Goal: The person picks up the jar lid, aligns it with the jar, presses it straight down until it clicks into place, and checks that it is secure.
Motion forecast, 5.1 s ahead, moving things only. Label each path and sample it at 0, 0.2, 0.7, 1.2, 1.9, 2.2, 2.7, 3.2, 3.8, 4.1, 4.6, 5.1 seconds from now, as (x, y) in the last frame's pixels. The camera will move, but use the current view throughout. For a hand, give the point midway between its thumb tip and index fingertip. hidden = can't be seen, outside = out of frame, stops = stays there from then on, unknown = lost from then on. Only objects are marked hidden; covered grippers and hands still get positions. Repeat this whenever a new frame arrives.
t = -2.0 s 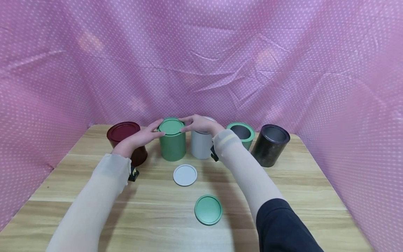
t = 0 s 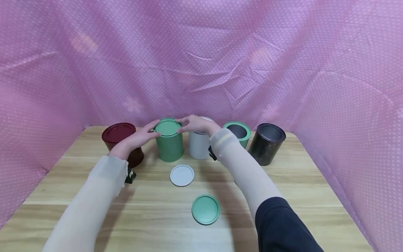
left hand: (158, 126) (158, 126) (158, 123) (159, 127) (161, 134) (162, 140) (165, 151) (167, 162) (165, 166) (167, 169) (168, 173) (169, 175)
right hand: (173, 125) (173, 125) (175, 123) (179, 126) (181, 138) (183, 148) (186, 155) (189, 164) unknown

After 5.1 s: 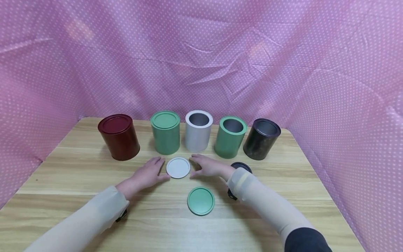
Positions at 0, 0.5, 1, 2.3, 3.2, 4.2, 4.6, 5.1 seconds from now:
white round jar lid: (178, 167) (178, 167) (178, 167) (178, 168) (178, 168) (179, 165) (181, 162) (182, 157)
left hand: (165, 167) (166, 168) (168, 168) (169, 170) (169, 168) (171, 166) (172, 162) (174, 158)
right hand: (187, 167) (185, 166) (185, 166) (184, 168) (183, 167) (184, 166) (185, 162) (188, 157)

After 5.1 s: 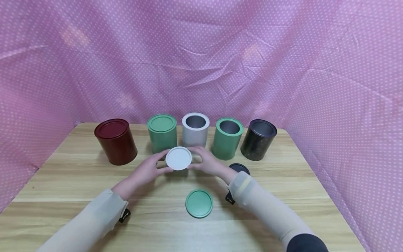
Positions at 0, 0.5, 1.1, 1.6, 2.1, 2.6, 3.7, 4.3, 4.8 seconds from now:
white round jar lid: (179, 158) (181, 153) (187, 146) (191, 139) (192, 132) (194, 126) (196, 116) stops
left hand: (170, 159) (171, 153) (177, 146) (181, 140) (183, 134) (183, 127) (187, 117) stops
right hand: (184, 157) (187, 153) (193, 145) (197, 139) (199, 132) (200, 125) (202, 116) stops

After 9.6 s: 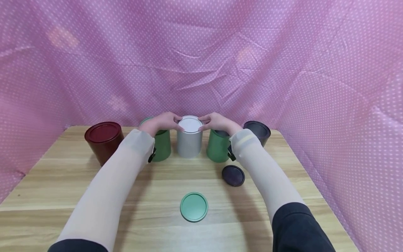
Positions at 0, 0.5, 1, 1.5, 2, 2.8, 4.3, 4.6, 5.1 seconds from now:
left hand: (181, 124) (181, 125) (183, 123) (184, 126) (184, 132) (181, 158) (184, 201) stops
right hand: (195, 124) (195, 124) (196, 122) (195, 121) (197, 127) (203, 156) (200, 202) stops

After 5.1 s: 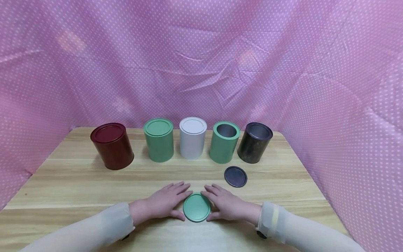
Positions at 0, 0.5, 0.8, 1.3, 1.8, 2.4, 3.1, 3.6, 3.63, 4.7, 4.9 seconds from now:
green round jar lid: (197, 207) (197, 207) (197, 209) (197, 208) (203, 210) (202, 209) (204, 202) (207, 190) (208, 189) (222, 160) (225, 154)
left hand: (187, 204) (188, 205) (188, 204) (188, 204) (189, 205) (191, 206) (193, 198) (197, 186) (197, 186) (211, 157) (213, 150)
right hand: (202, 204) (202, 204) (202, 204) (202, 205) (201, 206) (204, 207) (206, 200) (211, 187) (211, 187) (226, 160) (229, 155)

